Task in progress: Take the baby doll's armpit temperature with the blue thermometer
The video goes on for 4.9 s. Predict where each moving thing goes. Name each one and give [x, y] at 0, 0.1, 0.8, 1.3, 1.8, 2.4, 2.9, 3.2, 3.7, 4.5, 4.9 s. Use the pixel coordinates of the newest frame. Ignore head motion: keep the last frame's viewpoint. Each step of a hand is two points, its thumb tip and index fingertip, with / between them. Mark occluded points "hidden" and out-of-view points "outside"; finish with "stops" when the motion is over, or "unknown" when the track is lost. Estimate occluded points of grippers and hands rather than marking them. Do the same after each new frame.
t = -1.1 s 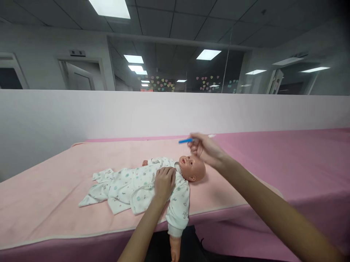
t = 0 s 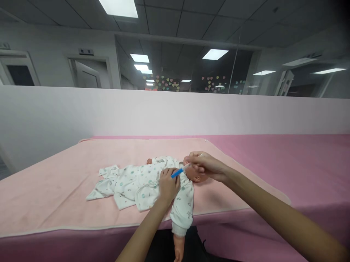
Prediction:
blue-tipped thermometer: [184, 168] [199, 152] [201, 180] [205, 189] [208, 193] stops
left hand: [178, 176]/[181, 172] [178, 176]/[181, 172] [178, 173]/[180, 170] [175, 172]/[179, 170] [171, 173]/[172, 173] [174, 171]/[174, 171] [175, 172]/[175, 170] [174, 171]/[174, 172] [175, 173]/[174, 174] [173, 174]/[176, 171] [174, 176]/[176, 176]
right hand: [189, 151]/[197, 157] [192, 151]/[199, 157] [202, 174]/[208, 180] [209, 191]/[207, 195] [175, 169]/[169, 168] [178, 171]/[175, 171] [179, 170]/[176, 171] [178, 172]/[177, 171] [179, 171]/[177, 171] [178, 172]/[177, 172] [181, 171]/[178, 170]

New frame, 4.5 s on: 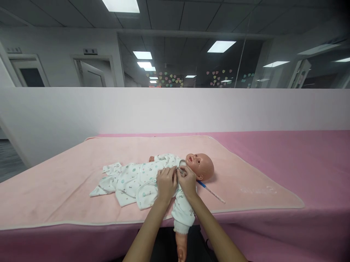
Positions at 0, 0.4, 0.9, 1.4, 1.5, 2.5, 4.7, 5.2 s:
left hand: [175, 172]/[177, 168] [175, 174]/[178, 174] [165, 176]/[168, 173] [164, 173]/[165, 170] [163, 173]/[164, 170] [161, 174]/[162, 170] unknown
right hand: [180, 170]/[178, 170] [182, 169]/[180, 168] [181, 171]/[176, 166] [169, 174]/[164, 169] stops

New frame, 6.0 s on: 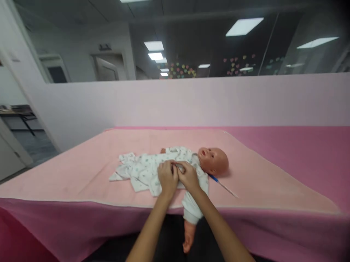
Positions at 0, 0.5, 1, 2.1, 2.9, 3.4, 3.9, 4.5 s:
left hand: [173, 167]/[175, 166] [173, 165]/[175, 164] [173, 165]/[175, 163] [166, 172]/[169, 172] [166, 171]/[166, 166] [167, 170]/[166, 168] stops
right hand: [178, 169]/[173, 165] [177, 166]/[176, 166] [178, 166]/[174, 166] [183, 165]/[179, 162] [171, 173]/[166, 169] stops

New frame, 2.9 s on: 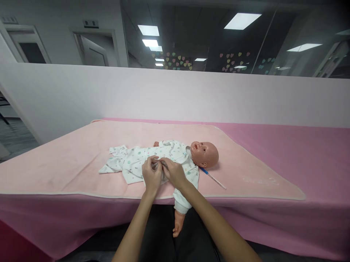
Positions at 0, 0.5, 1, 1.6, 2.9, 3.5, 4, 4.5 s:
blue-tipped thermometer: [213, 178] [213, 178] [213, 178] [213, 178] [210, 163] hidden hidden hidden
white patterned baby onesie: [153, 164] [153, 164] [153, 164] [153, 164] hidden [159, 167] [158, 166] [163, 164]
right hand: [163, 165]/[159, 162] [163, 164]/[160, 161] [163, 164]/[161, 161] [163, 164]/[161, 162] [222, 171]/[217, 168] [180, 141]/[178, 140] [203, 143]/[200, 142] [204, 139]/[200, 144]

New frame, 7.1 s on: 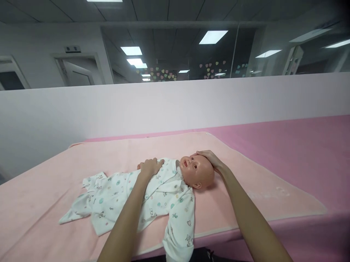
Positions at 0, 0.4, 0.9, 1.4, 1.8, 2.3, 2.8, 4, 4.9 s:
left hand: [163, 161]/[158, 165] [164, 162]/[156, 169] [163, 161]/[156, 167] [163, 162]/[156, 168] [163, 162]/[156, 167] [163, 162]/[156, 167] [163, 162]/[156, 168] [181, 178]/[178, 173] [164, 160]/[169, 161]
right hand: [197, 153]/[193, 156] [198, 151]/[196, 155] [197, 154]/[195, 158] [198, 153]/[196, 157] [199, 152]/[196, 155] [200, 150]/[197, 154] [202, 148]/[198, 152] [198, 152]/[194, 157] [183, 150]/[181, 159]

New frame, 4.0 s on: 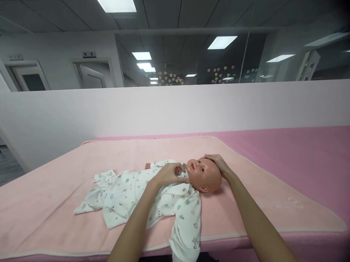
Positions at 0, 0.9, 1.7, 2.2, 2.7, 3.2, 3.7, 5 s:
blue-tipped thermometer: hidden [181, 147] [223, 209] stops
left hand: [187, 179]/[184, 174] [171, 161]/[176, 162] [186, 180]/[187, 178] [181, 173]/[183, 172] [182, 175]/[182, 174] [182, 182]/[184, 175] [179, 178]/[183, 177] [180, 178]/[184, 177]
right hand: [205, 155]/[201, 160] [192, 151]/[190, 160] [243, 220]/[239, 213] [181, 181]/[172, 177] [184, 178]/[180, 175] stops

